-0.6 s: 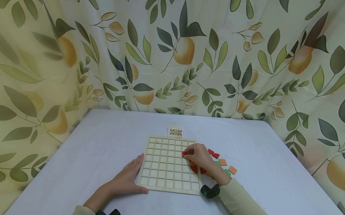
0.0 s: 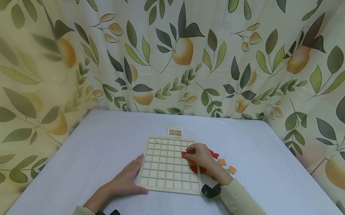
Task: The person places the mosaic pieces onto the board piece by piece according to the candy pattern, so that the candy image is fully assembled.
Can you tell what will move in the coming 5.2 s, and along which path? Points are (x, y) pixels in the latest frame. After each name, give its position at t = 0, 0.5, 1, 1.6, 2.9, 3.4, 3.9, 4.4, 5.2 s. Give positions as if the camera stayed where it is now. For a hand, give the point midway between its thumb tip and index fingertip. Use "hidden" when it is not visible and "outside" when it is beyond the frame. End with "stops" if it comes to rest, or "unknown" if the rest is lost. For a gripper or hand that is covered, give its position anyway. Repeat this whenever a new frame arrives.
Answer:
green square mosaic piece: (217, 163) (217, 163) (217, 163) (217, 163) (217, 163) (215, 163) (210, 162) (202, 160) (195, 161)
right hand: (191, 153) (200, 153) (208, 156) (217, 161) (222, 164) (221, 163) (216, 161) (208, 160) (200, 161)

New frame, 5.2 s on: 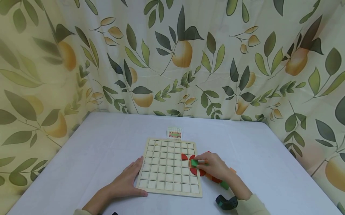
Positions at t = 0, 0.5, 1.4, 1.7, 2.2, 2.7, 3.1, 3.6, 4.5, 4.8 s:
green square mosaic piece: (195, 163) (190, 163) (186, 164) stops
right hand: (200, 163) (196, 163) (192, 162) (192, 162) (191, 162) (191, 163) (191, 163) (191, 163) (205, 157) (210, 156)

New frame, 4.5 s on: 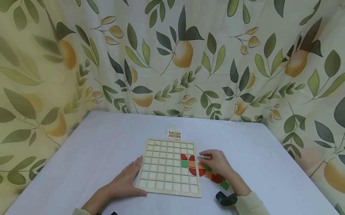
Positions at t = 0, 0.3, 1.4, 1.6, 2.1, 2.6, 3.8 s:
right hand: (205, 157) (210, 156) (219, 157) (219, 156) (218, 157) (218, 156) (214, 157)

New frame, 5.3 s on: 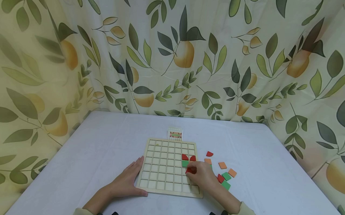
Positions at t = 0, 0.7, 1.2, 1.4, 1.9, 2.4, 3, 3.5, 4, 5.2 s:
right hand: (191, 170) (194, 170) (193, 173) (193, 173) (191, 173) (191, 171) (190, 171) (190, 171) (192, 169) (212, 161)

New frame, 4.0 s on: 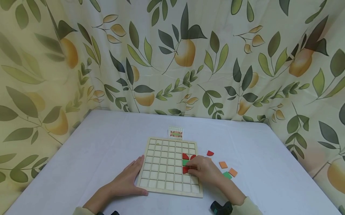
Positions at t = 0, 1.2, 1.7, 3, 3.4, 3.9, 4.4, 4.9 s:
orange square mosaic piece: (209, 161) (209, 161) (211, 161) (206, 160) (200, 158) (192, 156) (186, 156) (182, 155)
right hand: (193, 168) (213, 161) (216, 161) (212, 159) (206, 157) (198, 156) (192, 155) (188, 154)

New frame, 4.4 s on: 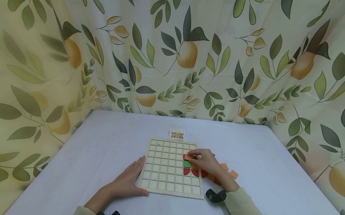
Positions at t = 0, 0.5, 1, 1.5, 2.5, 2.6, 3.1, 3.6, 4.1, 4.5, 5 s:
orange square mosaic piece: (187, 157) (183, 156) (181, 156) stops
right hand: (193, 157) (189, 155) (187, 155) (186, 155) (185, 155) (185, 155) (193, 156) (203, 159) (211, 163) (215, 167) (217, 168)

